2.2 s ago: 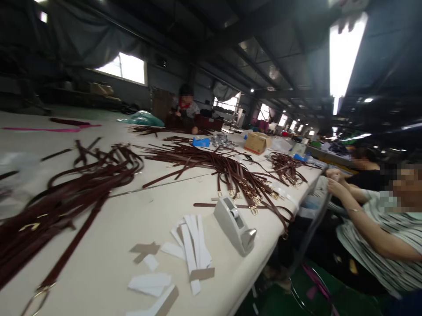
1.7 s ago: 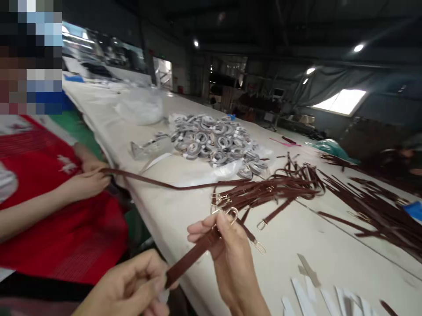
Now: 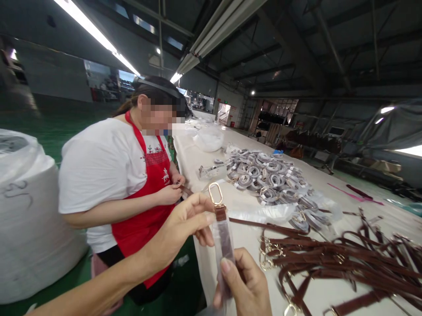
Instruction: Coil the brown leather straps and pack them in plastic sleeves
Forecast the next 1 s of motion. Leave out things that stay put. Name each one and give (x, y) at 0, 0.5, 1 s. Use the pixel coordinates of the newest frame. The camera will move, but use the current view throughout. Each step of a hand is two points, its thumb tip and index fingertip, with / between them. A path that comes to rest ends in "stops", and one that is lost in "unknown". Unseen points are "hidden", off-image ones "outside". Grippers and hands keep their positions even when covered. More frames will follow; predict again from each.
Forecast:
brown leather strap with plastic sleeve: (224, 250) (209, 255) (206, 246)
left hand: (215, 220)/(215, 215) (218, 197)/(218, 194) (214, 196)/(208, 196)

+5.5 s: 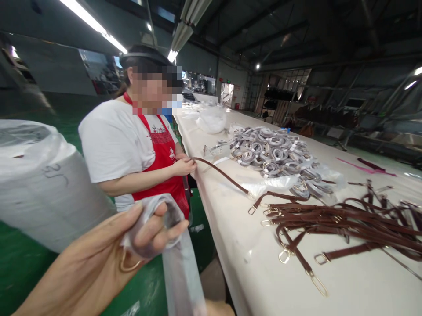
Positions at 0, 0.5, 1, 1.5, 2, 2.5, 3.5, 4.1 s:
brown leather strap with plastic sleeve: hidden hidden outside (217, 260) (226, 257) (234, 291) (242, 289) (281, 261)

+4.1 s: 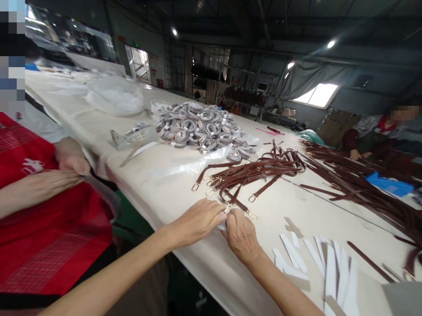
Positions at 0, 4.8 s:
brown leather strap with plastic sleeve: (223, 219) (219, 229)
left hand: (224, 220)/(225, 220) (213, 229)/(208, 230)

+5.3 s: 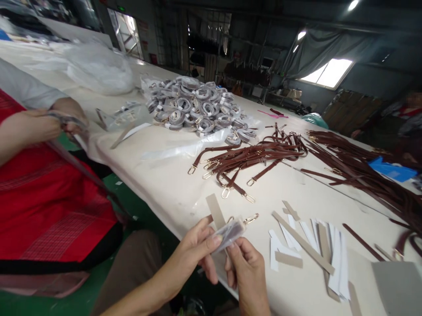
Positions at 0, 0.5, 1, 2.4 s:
brown leather strap with plastic sleeve: (228, 234) (226, 239) (225, 243) (213, 250)
white and tan paper strip: (217, 215) (212, 212) (215, 216) (231, 277)
left hand: (223, 233)/(222, 229) (223, 237)/(223, 246) (223, 240)/(215, 248) (223, 256)/(219, 264)
right hand: (230, 240)/(225, 253) (226, 246)/(226, 268) (236, 267)/(224, 262) (233, 259)/(218, 250)

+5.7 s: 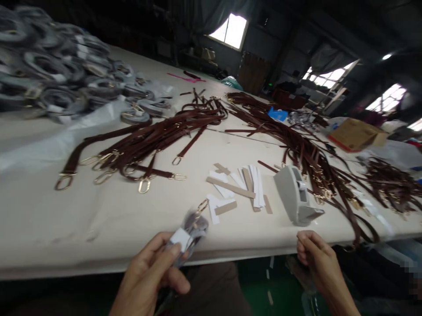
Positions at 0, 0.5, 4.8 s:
right hand: (297, 233)/(300, 242) (184, 248)/(191, 259) (189, 210)/(186, 218)

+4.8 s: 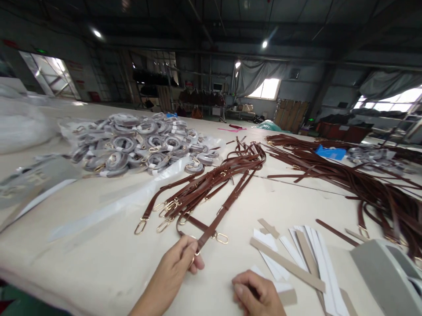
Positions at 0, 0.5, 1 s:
brown leather strap with gold clasps: (228, 205) (231, 235) (227, 249)
left hand: (198, 243)/(196, 258) outside outside
right hand: (236, 283)/(232, 291) (227, 294)/(223, 300) (213, 274)/(212, 285)

